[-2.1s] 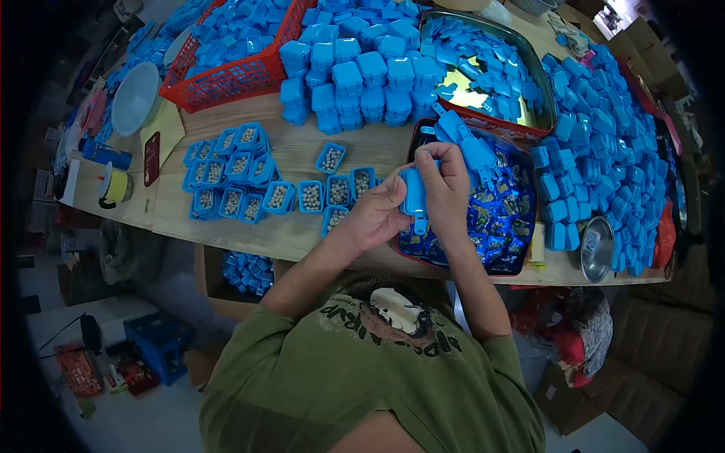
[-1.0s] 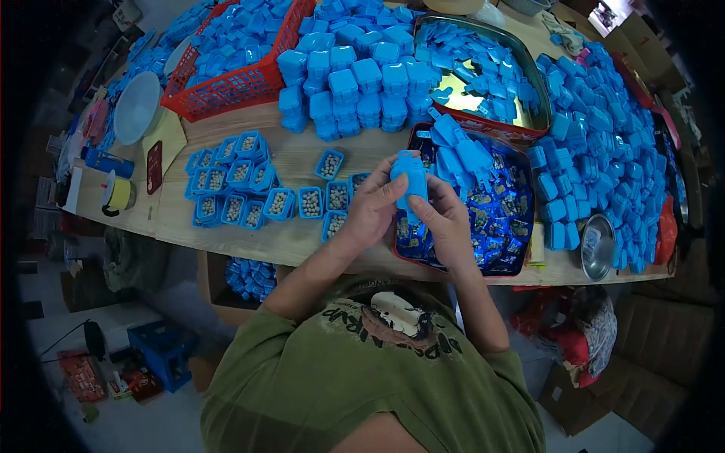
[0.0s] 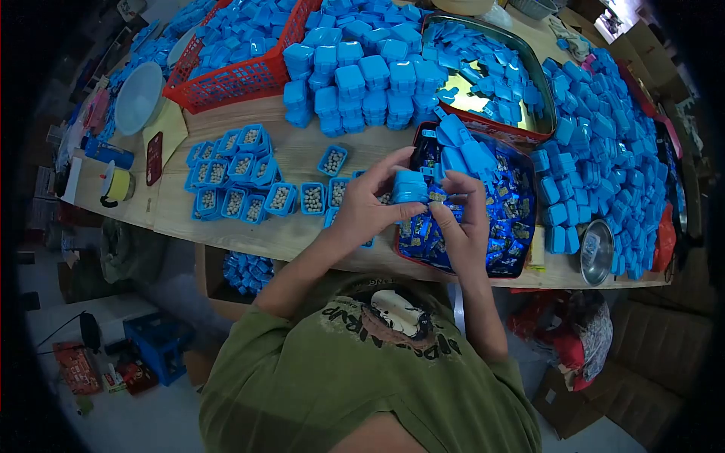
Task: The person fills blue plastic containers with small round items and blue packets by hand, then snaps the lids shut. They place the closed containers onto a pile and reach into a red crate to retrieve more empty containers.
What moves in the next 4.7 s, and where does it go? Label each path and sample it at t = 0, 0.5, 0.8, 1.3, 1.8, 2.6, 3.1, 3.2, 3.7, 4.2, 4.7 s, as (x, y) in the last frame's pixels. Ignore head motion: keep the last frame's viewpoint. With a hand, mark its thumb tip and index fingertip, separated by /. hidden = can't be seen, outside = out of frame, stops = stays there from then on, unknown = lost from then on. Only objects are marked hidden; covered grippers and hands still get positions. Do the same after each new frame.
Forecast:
blue lidded plastic container: (409, 190) (418, 220) (419, 228) (422, 233) (426, 188) (419, 208) (430, 222) (429, 227) (426, 226) (316, 86) (323, 82)
left hand: (422, 209)/(410, 151) (425, 246)/(452, 231) (425, 251)/(446, 245) (422, 265)/(448, 256) (419, 193)/(412, 151) (429, 229)/(435, 186) (429, 249)/(459, 244) (427, 255)/(458, 256) (421, 256)/(454, 244) (316, 73)/(317, 79) (303, 75)/(303, 85)
right hand: (431, 206)/(447, 177) (432, 237)/(435, 227) (420, 242)/(423, 206) (427, 246)/(426, 215) (439, 212)/(448, 184) (436, 210)/(446, 204) (445, 247)/(433, 210) (443, 252)/(432, 211) (439, 246)/(429, 209) (435, 215)/(439, 186) (441, 213)/(442, 191)

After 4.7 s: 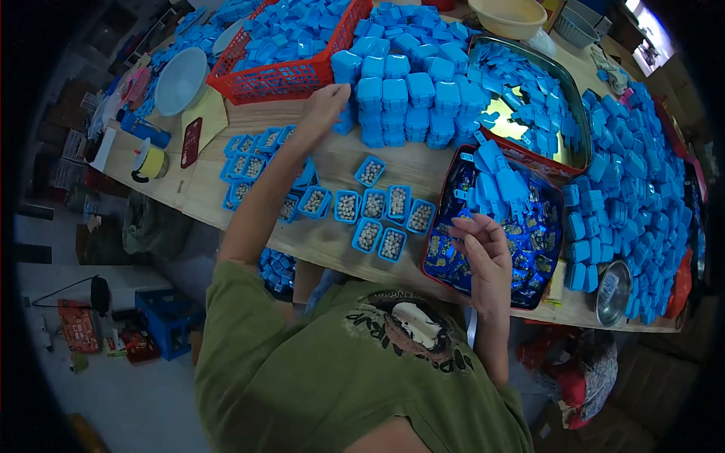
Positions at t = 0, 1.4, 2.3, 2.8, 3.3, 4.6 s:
blue container of small round beads: (370, 171) (371, 172) (426, 194) (460, 172) (455, 167) (477, 173)
left hand: (350, 84)/(349, 93) (366, 166)/(361, 159) (322, 50)/(310, 32) (285, 63)/(272, 35) (279, 70)/(275, 45) (267, 44)/(262, 34)
right hand: (470, 239)/(474, 217) (545, 217)/(549, 212) (442, 178)/(431, 169) (474, 162)/(468, 156) (469, 158)/(464, 153) (491, 168)/(485, 156)

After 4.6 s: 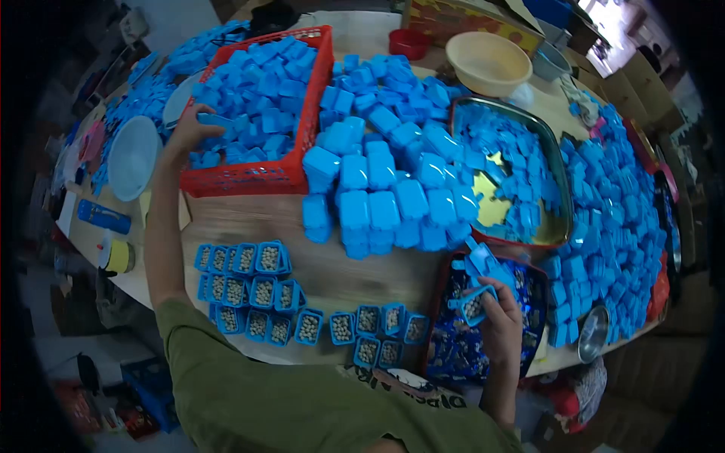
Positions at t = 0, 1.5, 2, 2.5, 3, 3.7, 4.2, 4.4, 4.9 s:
blue container of small round beads: (476, 306) (520, 320) (509, 311) (505, 317) (506, 322) (497, 314) (491, 306) stops
single blue plastic container: hidden hidden (237, 124) (253, 102) (302, 77) hidden hidden hidden hidden
left hand: (222, 131)/(215, 114) (237, 121)/(227, 106) (240, 132)/(236, 115) (241, 101)/(249, 88) (295, 65)/(299, 65) (225, 138)/(205, 106) (236, 115)/(207, 89) (242, 122)/(218, 93) (255, 125)/(243, 95)
right hand: (489, 295)/(481, 278) (534, 311)/(533, 293) (522, 301)/(519, 286) (519, 307)/(515, 291) (520, 314)/(516, 298) (511, 303)/(508, 288) (503, 296)/(500, 281) stops

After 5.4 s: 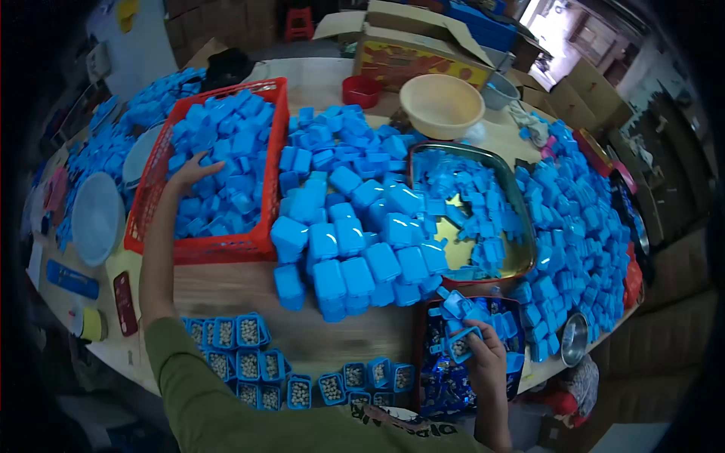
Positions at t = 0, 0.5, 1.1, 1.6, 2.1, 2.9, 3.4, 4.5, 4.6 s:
blue container of small round beads: (463, 344) (466, 344) (470, 347) (481, 348) (473, 344) (492, 361) (512, 379) (448, 398) (444, 398)
bunch of empty blue containers: hidden hidden hidden hidden (220, 190) (189, 163) (458, 333) (495, 344) (495, 344)
left hand: (225, 167)/(204, 153) (236, 177)/(213, 141) (226, 179)/(216, 151) (246, 176)/(219, 143) (237, 191)/(222, 159) (205, 158)/(198, 139) (467, 347)/(461, 294) (442, 387)/(455, 382) (436, 387)/(452, 379)
right hand: (473, 335)/(467, 323) (478, 335)/(472, 322) (480, 335)/(476, 321) (490, 337)/(485, 324) (482, 333)/(478, 320) (501, 353)/(497, 337) (521, 373)/(518, 360) (476, 389)/(480, 373) (476, 380)/(486, 365)

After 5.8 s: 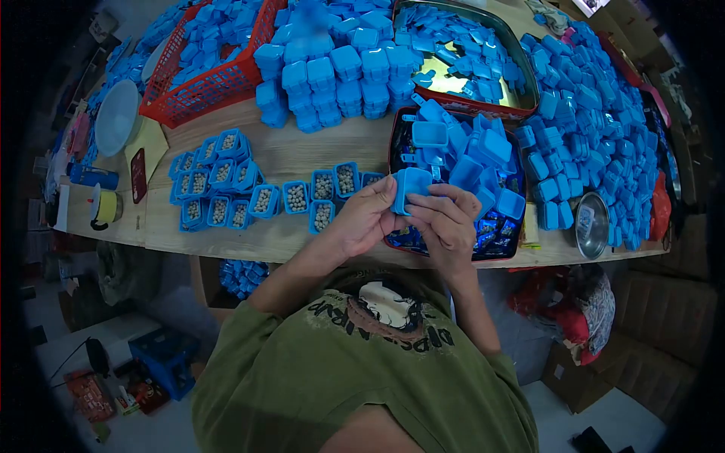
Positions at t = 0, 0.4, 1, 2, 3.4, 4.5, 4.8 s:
blue container of small round beads: (404, 197) (405, 198) (358, 171) (405, 190) (404, 190) (387, 178) (396, 179)
blue plastic insert cup: (413, 190) (414, 191) (358, 164) (407, 185) (406, 183) (388, 172) (397, 173)
blue foil packet: hidden hidden hidden (409, 184) (406, 188) (387, 174) (396, 174)
left hand: (383, 177)/(412, 178) (384, 178)/(415, 177) (330, 152)/(363, 155) (382, 167)/(419, 172) (385, 169)/(415, 165) (359, 156)/(398, 158) (370, 156)/(408, 170)
right hand: (411, 219)/(413, 211) (409, 222)/(411, 213) (404, 216)/(412, 201) (434, 174)/(444, 162) (408, 182)/(422, 176) (430, 92)/(440, 88) (473, 109)/(461, 125)

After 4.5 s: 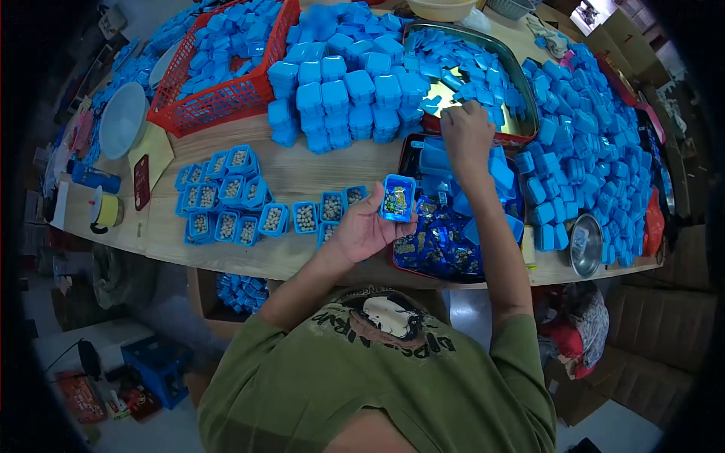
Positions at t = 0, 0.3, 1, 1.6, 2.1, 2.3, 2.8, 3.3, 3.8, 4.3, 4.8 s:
blue container of small round beads: (397, 203) (406, 205) (407, 212) (417, 221) (411, 216) (406, 213) (417, 213) (418, 213) (413, 216) (408, 210) (412, 229)
blue plastic insert cup: (398, 197) (407, 199) (413, 202) hidden hidden hidden hidden hidden hidden hidden hidden
blue foil packet: (397, 199) (406, 200) (409, 211) hidden hidden hidden hidden hidden hidden hidden hidden
blue plastic lid with tabs: hidden (460, 183) (446, 208) (420, 219) (413, 213) (406, 210) (417, 208) (418, 207) (413, 210) (408, 203) (412, 225)
left hand: (371, 181)/(407, 184) (382, 182)/(418, 196) (387, 192)/(419, 199) (399, 200)/(428, 196) (419, 215)/(426, 197) (409, 211)/(419, 185) (404, 202)/(419, 178) (407, 208)/(414, 174) (397, 213)/(410, 173) (414, 227)/(406, 178) (418, 255)/(440, 242)
right hand: (439, 121)/(448, 117) (483, 144)/(471, 157) (414, 228)/(411, 223) (432, 180)/(420, 188) (423, 192)/(429, 189) (442, 199)/(448, 181) (418, 227)/(425, 196) (418, 229)/(427, 197) (410, 235)/(425, 201) (422, 232)/(434, 198) (427, 246)/(434, 236)

